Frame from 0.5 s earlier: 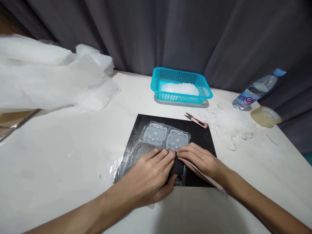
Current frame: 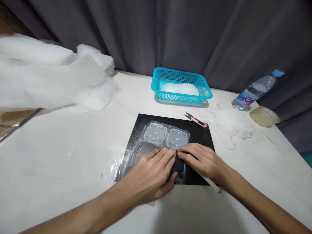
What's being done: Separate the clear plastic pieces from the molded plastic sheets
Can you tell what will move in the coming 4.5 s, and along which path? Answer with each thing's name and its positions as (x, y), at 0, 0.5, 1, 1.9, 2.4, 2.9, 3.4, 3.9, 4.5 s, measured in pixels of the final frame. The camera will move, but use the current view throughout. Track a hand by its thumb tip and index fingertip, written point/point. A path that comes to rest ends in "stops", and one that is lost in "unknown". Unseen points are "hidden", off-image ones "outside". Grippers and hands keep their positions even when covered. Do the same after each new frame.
white craft knife: (201, 173) (199, 177) (198, 180) (226, 155) (225, 151) (217, 159) (215, 162) (210, 172) (204, 161)
partly cut clear plastic sheet: (158, 156) (161, 159) (161, 161) (161, 178) stops
clear square plastic piece: (177, 138) (177, 138) (176, 141) (172, 153) (172, 153) (172, 148) (173, 147) (170, 145) hidden
clear square plastic piece: (156, 133) (156, 133) (156, 135) hidden hidden hidden hidden hidden (168, 143)
left hand: (176, 169)/(175, 158) (178, 155)/(180, 160) (178, 150)/(176, 157) (177, 155)/(176, 153) (177, 152)/(178, 163) (159, 125)/(180, 150) (155, 122)/(181, 145) (150, 121)/(178, 143) (168, 53)/(176, 70)
right hand: (186, 159)/(178, 156) (183, 154)/(177, 145) (180, 160)/(173, 152) (197, 151)/(183, 150) (200, 139)/(190, 140) (190, 147)/(184, 148) (190, 147)/(185, 153) (187, 153)/(178, 152) (190, 141)/(182, 142)

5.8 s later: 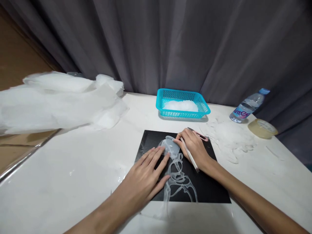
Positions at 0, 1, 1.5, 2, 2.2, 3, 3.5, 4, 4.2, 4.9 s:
white craft knife: (190, 155) (190, 163) (191, 173) (185, 174) (185, 177) (192, 180) (249, 117) (210, 160) (223, 149) (212, 174)
partly cut clear plastic sheet: (173, 174) (172, 177) (172, 177) (172, 178) (171, 178) (166, 179) (169, 177) (169, 181) stops
clear square plastic piece: (170, 147) (166, 146) (166, 146) (166, 146) (166, 146) (164, 149) (218, 108) (164, 165) (164, 162) (164, 159)
left hand: (169, 176)/(170, 156) (168, 176)/(168, 157) (168, 177)/(167, 159) (168, 175)/(167, 159) (166, 173)/(167, 160) (168, 153)/(168, 159) (161, 170)/(159, 172) (162, 162)/(168, 162) (161, 161)/(167, 160) (160, 160)/(166, 158)
right hand: (175, 139)/(177, 142) (172, 160)/(171, 159) (173, 159)/(171, 164) (170, 159)/(167, 154) (170, 160)/(165, 154) (171, 159)/(168, 157) (220, 104)/(218, 107) (177, 165)/(170, 162) (187, 151)/(179, 148) (177, 162)/(173, 161)

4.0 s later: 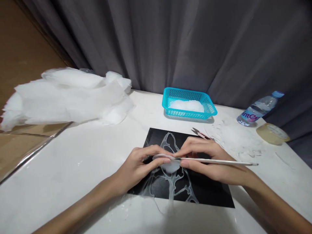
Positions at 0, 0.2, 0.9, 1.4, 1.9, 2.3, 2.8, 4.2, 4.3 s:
white craft knife: (217, 161) (231, 151) (218, 175) (220, 179) (215, 176) (213, 183) stops
left hand: (167, 159)/(173, 159) (166, 158)/(172, 158) (165, 157)/(172, 156) (169, 165)/(175, 160) (168, 168)/(175, 163) (166, 163)/(171, 159) (168, 165)/(172, 162) (171, 171)/(178, 169) (170, 169)/(178, 167)
right hand: (183, 163)/(175, 160) (194, 150)/(185, 147) (183, 161)/(178, 159) (183, 162)/(179, 160) (183, 161)/(178, 160) (182, 163)/(177, 162) (183, 161)/(180, 159) stops

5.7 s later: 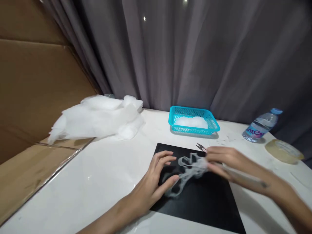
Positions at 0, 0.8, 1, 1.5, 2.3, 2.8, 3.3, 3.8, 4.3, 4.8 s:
white craft knife: (236, 172) (265, 140) (244, 150) (192, 189) (209, 164) (191, 175) (203, 184) outside (204, 156) (213, 157)
full molded clear plastic sheet: hidden (126, 119) (129, 118) (161, 163) (167, 164) (169, 161) (178, 167) (211, 195) (186, 182) (183, 181)
clear square plastic piece: hidden hidden hidden hidden hidden hidden hidden (236, 151) (196, 161) (193, 160)
pink thread snips: (204, 150) (204, 150) (204, 150) (204, 150) (206, 146) (209, 141) stops
left hand: (174, 176)/(176, 160) (124, 114)/(120, 114) (128, 114)/(126, 116) (160, 146)/(157, 149) (172, 191)/(167, 161) (172, 182)/(170, 176) (171, 178)/(174, 156) (189, 164)/(197, 168) (181, 194)/(180, 163) (174, 181)/(166, 165)
right hand: (210, 164)/(212, 169) (239, 135)/(236, 136) (224, 140)/(220, 138) (188, 174)/(187, 155) (210, 153)/(204, 145) (186, 165)/(180, 153) (194, 157)/(194, 158) (246, 136)/(244, 146) (203, 157)/(201, 156) (210, 154)/(207, 152)

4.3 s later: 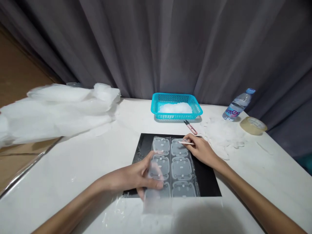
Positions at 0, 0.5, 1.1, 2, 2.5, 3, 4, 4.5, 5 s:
white craft knife: (186, 142) (194, 141) (213, 151) (201, 168) (200, 173) (198, 164) (200, 170) (197, 167) (197, 167)
left hand: (164, 183)/(163, 152) (157, 171)/(150, 157) (174, 162)/(177, 148) (171, 163)/(169, 150) (173, 165)/(168, 151) (175, 163)/(170, 150) (179, 165)/(176, 147) stops
right hand: (186, 143)/(184, 143) (192, 139)/(189, 138) (196, 144)/(188, 151) (182, 161)/(184, 164) (183, 165)/(182, 165) (182, 160)/(182, 160) (185, 161)/(184, 165) (181, 161)/(181, 163) (182, 159)/(177, 154)

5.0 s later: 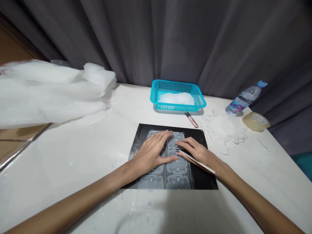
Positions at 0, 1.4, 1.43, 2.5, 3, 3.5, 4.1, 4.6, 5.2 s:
white craft knife: (196, 162) (206, 133) (206, 134) (201, 139) (200, 139) (208, 96) (175, 158) (174, 155) (178, 159)
clear square plastic piece: (176, 140) (172, 145) (173, 145) (172, 147) (170, 149) (181, 95) hidden hidden hidden
left hand: (177, 158)/(174, 138) (176, 147)/(177, 149) (175, 148)/(177, 149) (161, 128)/(174, 151) (154, 125)/(172, 143) (151, 158)/(155, 140) (155, 164)/(155, 141) (155, 163)/(156, 142) (153, 158)/(155, 140)
right hand: (180, 153)/(175, 147) (188, 135)/(180, 133) (188, 135)/(180, 132) (185, 141)/(182, 145) (184, 142)/(181, 146) (184, 90)/(183, 96) (157, 160)/(157, 158) (158, 156)/(157, 154) (161, 155)/(161, 157)

